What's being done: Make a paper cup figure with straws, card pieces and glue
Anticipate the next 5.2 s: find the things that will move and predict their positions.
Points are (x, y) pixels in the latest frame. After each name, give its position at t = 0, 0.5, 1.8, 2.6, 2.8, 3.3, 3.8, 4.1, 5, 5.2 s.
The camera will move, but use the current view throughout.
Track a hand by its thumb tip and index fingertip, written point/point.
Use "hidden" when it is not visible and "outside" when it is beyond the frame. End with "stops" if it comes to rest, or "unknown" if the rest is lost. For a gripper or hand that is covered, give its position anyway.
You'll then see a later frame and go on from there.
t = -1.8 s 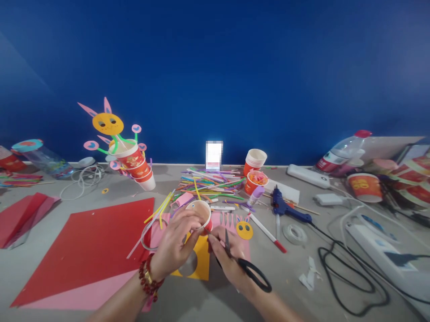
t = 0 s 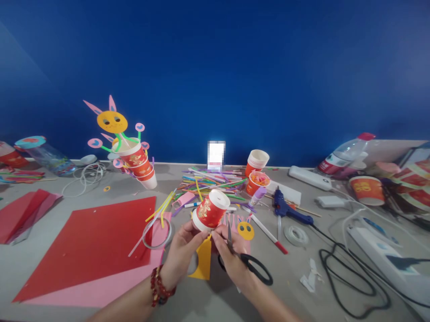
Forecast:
red paper cup: (211, 211) (214, 212) (192, 229) (193, 231) (196, 236) (191, 257) (191, 258) (189, 262) (192, 261) (189, 268)
black-handled scissors: (235, 255) (236, 259) (239, 263) (240, 253) (244, 256) (241, 276) (242, 285) (242, 284) (238, 256) (237, 256)
left hand: (209, 232)/(210, 222) (206, 229)/(206, 224) (201, 246)/(194, 215) (204, 248)/(199, 218) (165, 237)/(197, 223) (202, 243)/(199, 239) (205, 241)/(203, 242) (207, 242)/(204, 244) (201, 233)/(195, 243) (202, 233)/(194, 244)
right hand: (213, 232)/(213, 245) (214, 235)/(216, 250) (210, 243)/(216, 256) (213, 233)/(219, 249) (219, 235)/(224, 250) (213, 246)/(214, 257) (209, 249)/(216, 257) (210, 253)/(216, 264) (211, 248)/(216, 261) (212, 250)/(216, 264)

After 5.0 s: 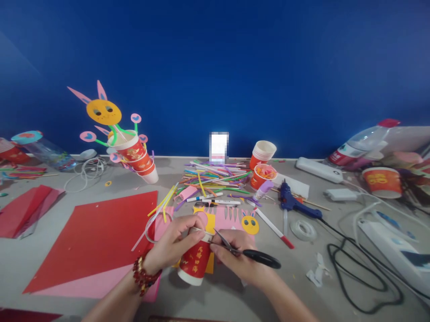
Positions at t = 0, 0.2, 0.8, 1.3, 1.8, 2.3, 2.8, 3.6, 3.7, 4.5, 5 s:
red paper cup: (195, 259) (191, 266) (188, 269) (183, 278) (182, 282) (186, 275) (206, 223) (190, 230) (190, 229) (194, 235) (196, 241)
black-handled scissors: (243, 253) (242, 254) (239, 257) (236, 265) (236, 275) (238, 259) (245, 233) (237, 250) (236, 250) (242, 267) (242, 277)
left hand: (204, 230)/(197, 240) (204, 231)/(196, 241) (205, 238)/(198, 247) (205, 251)/(197, 256) (204, 255)/(201, 262) (214, 245)/(208, 247) (175, 251)/(196, 200) (189, 222)/(196, 211) (190, 221)/(197, 212) (194, 220)/(206, 219) (199, 224)/(209, 228)
right hand: (214, 245)/(220, 259) (215, 247)/(220, 261) (212, 249)/(224, 264) (211, 259)/(225, 273) (214, 268)/(219, 281) (213, 257)/(223, 270) (226, 218)/(228, 233) (212, 238)/(216, 258) (212, 239)/(216, 258) (210, 254)/(219, 268) (211, 266)/(219, 278)

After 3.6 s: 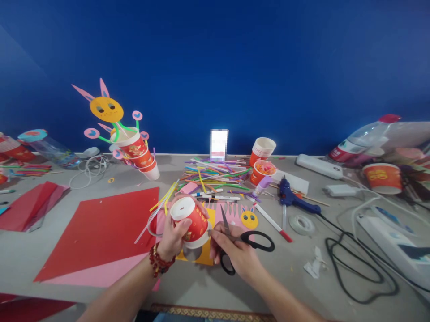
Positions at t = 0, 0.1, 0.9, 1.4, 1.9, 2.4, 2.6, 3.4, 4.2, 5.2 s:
red paper cup: (190, 222) (191, 222) (195, 227) (196, 233) (195, 222) (196, 223) (196, 224) (197, 228) (194, 221) (193, 219)
black-handled scissors: (235, 241) (235, 240) (240, 257) (240, 265) (247, 253) (237, 264) (234, 260) (244, 252) (240, 256) (243, 254)
left hand: (190, 215)/(196, 205) (191, 214)/(198, 206) (194, 213)/(206, 212) (199, 217)/(209, 222) (191, 208)/(202, 205) (197, 211)/(202, 204) (199, 214)/(201, 207) (198, 219)/(204, 210) (194, 212)/(199, 205) (191, 208)/(195, 200)
right hand: (211, 229)/(215, 248) (212, 231)/(216, 249) (210, 244)/(219, 258) (211, 255)/(218, 267) (213, 237)/(218, 239) (214, 238)/(215, 241) (215, 237)/(216, 240) (214, 236)/(220, 238) (206, 235)/(211, 231) (211, 232)/(215, 229)

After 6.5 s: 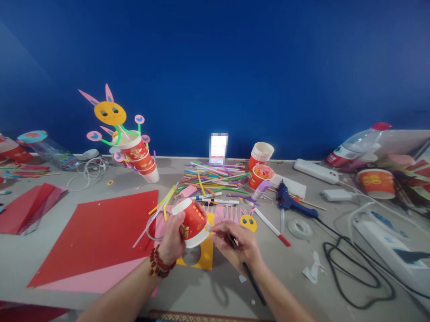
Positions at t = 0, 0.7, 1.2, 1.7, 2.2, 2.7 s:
red paper cup: (191, 223) (194, 225) (195, 229) (190, 224) (199, 222) (218, 232)
black-handled scissors: (243, 261) (226, 263) (239, 259) (249, 255) (240, 259) (252, 242)
left hand: (187, 210)/(196, 204) (198, 214)/(194, 202) (199, 228)/(194, 209) (185, 216)/(192, 205) (188, 203)/(203, 207) (207, 242)/(217, 215)
right hand: (213, 236)/(212, 237) (219, 236)/(218, 248) (216, 240)/(218, 243) (219, 237)/(225, 244) (216, 231)/(216, 226) (226, 218)/(230, 225)

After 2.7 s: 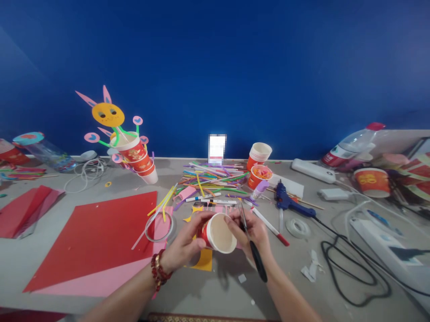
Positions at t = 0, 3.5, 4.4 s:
red paper cup: (218, 233) (176, 209) (185, 216)
black-handled scissors: (251, 241) hidden (279, 287)
yellow and white straw assembly: (162, 205) (147, 200) (259, 206)
left hand: (207, 243)/(216, 215) (154, 195)/(151, 199) (187, 227)/(182, 194)

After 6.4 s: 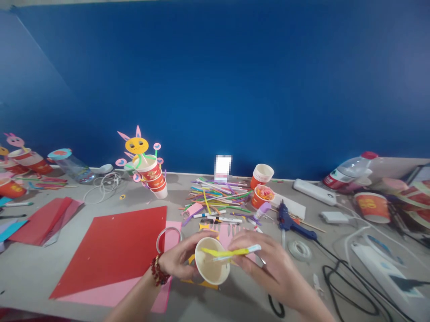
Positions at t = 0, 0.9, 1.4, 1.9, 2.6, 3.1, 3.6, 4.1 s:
red paper cup: (212, 260) (208, 258) (210, 257) (208, 258) (209, 270) (206, 259) stops
yellow and white straw assembly: (230, 254) (224, 258) (224, 253) (225, 261) (227, 259) (217, 238) (216, 236) (215, 241)
left hand: (198, 282)/(213, 236) (194, 277)/(213, 235) (196, 274)/(214, 234) (199, 275)/(215, 234) (203, 278)/(221, 248) (199, 269)/(217, 236) (206, 280)/(219, 240) (204, 281)/(217, 237)
right hand: (238, 259)/(229, 256) (231, 258)/(223, 257) (230, 250)/(226, 254) (212, 262)/(210, 260) (212, 258)/(206, 267) (222, 255)/(217, 237) (219, 249)/(218, 254) (214, 251)/(214, 259)

